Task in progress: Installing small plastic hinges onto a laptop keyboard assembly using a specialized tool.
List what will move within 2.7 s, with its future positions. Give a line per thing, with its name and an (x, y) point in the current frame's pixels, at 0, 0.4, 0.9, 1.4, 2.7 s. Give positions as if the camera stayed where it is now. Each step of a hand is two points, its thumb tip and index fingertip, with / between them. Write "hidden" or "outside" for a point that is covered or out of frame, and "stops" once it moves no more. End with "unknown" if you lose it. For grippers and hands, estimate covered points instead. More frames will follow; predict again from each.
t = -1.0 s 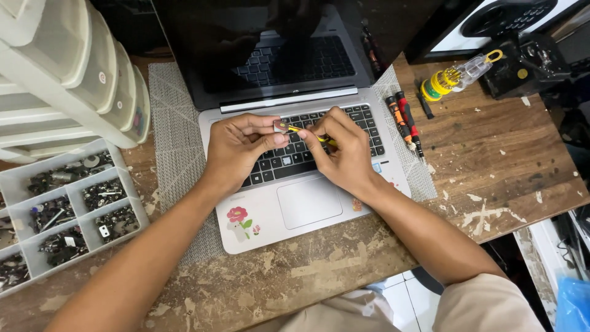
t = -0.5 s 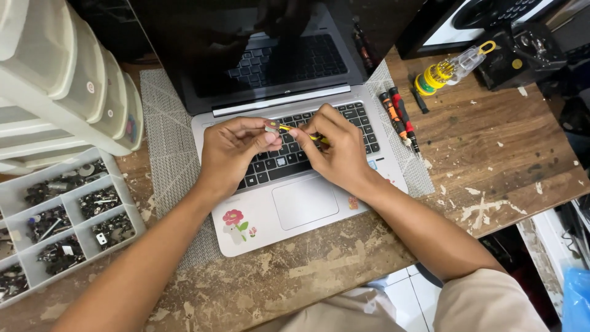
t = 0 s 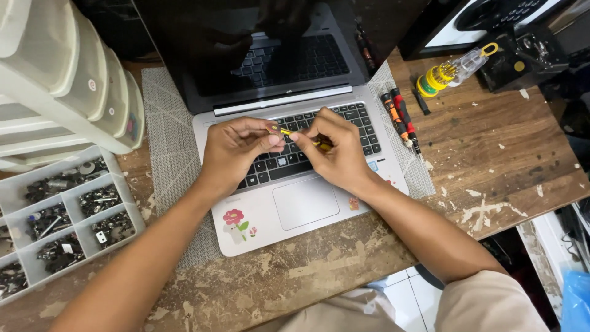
yellow pencil-like tool: (304, 139) (318, 120) (307, 137) (304, 138) (298, 140)
left hand: (280, 137)/(277, 126) (277, 135)/(275, 125) (275, 133)/(269, 123) (281, 143)/(273, 114) (281, 142)/(275, 120)
right hand: (292, 132)/(307, 143) (312, 115)/(321, 126) (298, 131)/(309, 141) (293, 134)/(306, 144) (288, 140)/(302, 144)

